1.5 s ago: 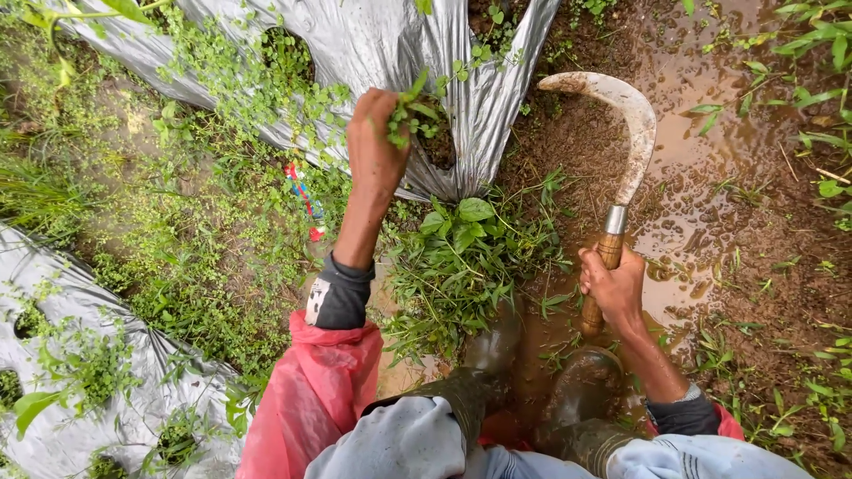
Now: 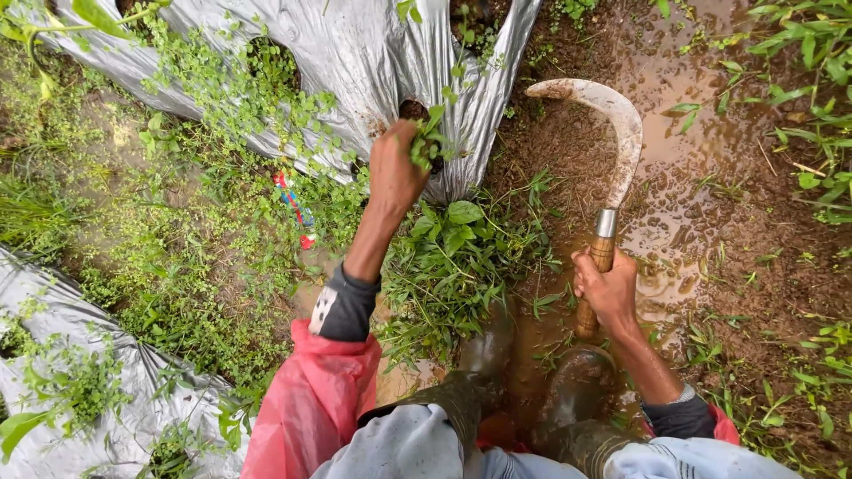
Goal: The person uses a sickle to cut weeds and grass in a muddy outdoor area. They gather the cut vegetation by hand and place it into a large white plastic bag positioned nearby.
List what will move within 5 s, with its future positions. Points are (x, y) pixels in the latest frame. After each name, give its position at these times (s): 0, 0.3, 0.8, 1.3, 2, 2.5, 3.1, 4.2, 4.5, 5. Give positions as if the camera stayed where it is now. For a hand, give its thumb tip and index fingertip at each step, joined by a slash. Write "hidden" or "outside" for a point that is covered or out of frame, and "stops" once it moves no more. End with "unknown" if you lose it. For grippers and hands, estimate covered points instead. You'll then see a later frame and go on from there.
curved sickle with wooden handle: (614, 200) (600, 208) (606, 217) (640, 224) (649, 230) (642, 235) (583, 242) (619, 278) (679, 251) (639, 262)
pile of cut green weeds: (459, 266) (459, 266) (459, 281) (474, 271) (482, 268) (479, 272) (460, 278) (517, 264) (525, 262) (525, 266)
small handful of leafy weeds: (429, 137) (413, 251) hidden hidden hidden hidden hidden hidden hidden hidden
left hand: (412, 154)/(426, 140) (415, 249)/(440, 231) (479, 274)/(481, 224) (501, 216)/(516, 193) (496, 228)/(500, 228) (512, 246)/(521, 228) (458, 340)/(467, 267) (512, 271)/(557, 260) (509, 271)/(558, 259) (494, 279)/(541, 275)
right hand: (580, 254)/(587, 260) (568, 261)/(574, 267) (573, 270)/(580, 277) (600, 276)/(607, 282) (606, 283)/(611, 286) (602, 287)/(608, 291) (577, 288)/(587, 293) (637, 332)/(647, 332) (656, 314)/(661, 306) (636, 323)/(637, 324)

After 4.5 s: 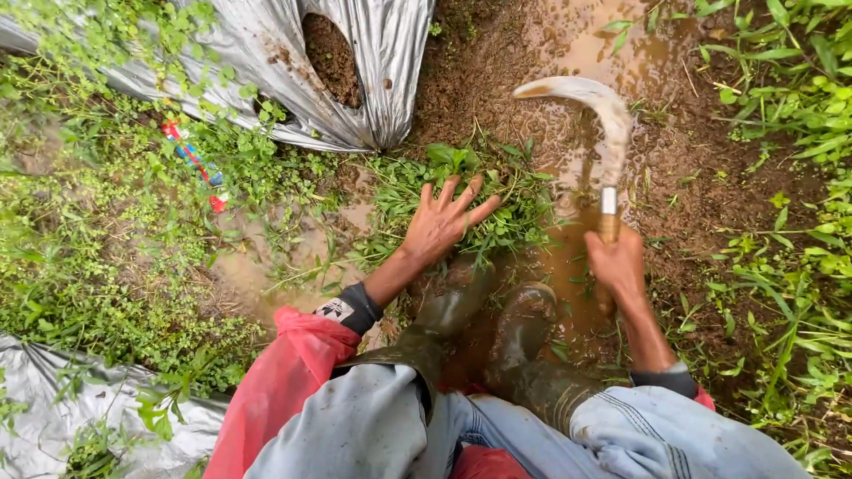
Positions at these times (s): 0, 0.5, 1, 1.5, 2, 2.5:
curved sickle with wooden handle: (611, 178) (575, 192) (553, 238) (553, 220) (614, 179) (578, 243)
pile of cut green weeds: (466, 202) (466, 205) (479, 207) (505, 177) (508, 182) (528, 186)
left hand: (450, 212)/(498, 195) (435, 222)/(483, 212) (468, 202)/(513, 187) (481, 179)/(545, 150) (473, 192)/(533, 152) (516, 216)/(580, 164)
right hand: (592, 242)/(596, 234) (574, 252)/(575, 253) (555, 284)/(564, 289) (555, 245)/(563, 241) (593, 223)/(593, 230) (568, 272)/(577, 255)

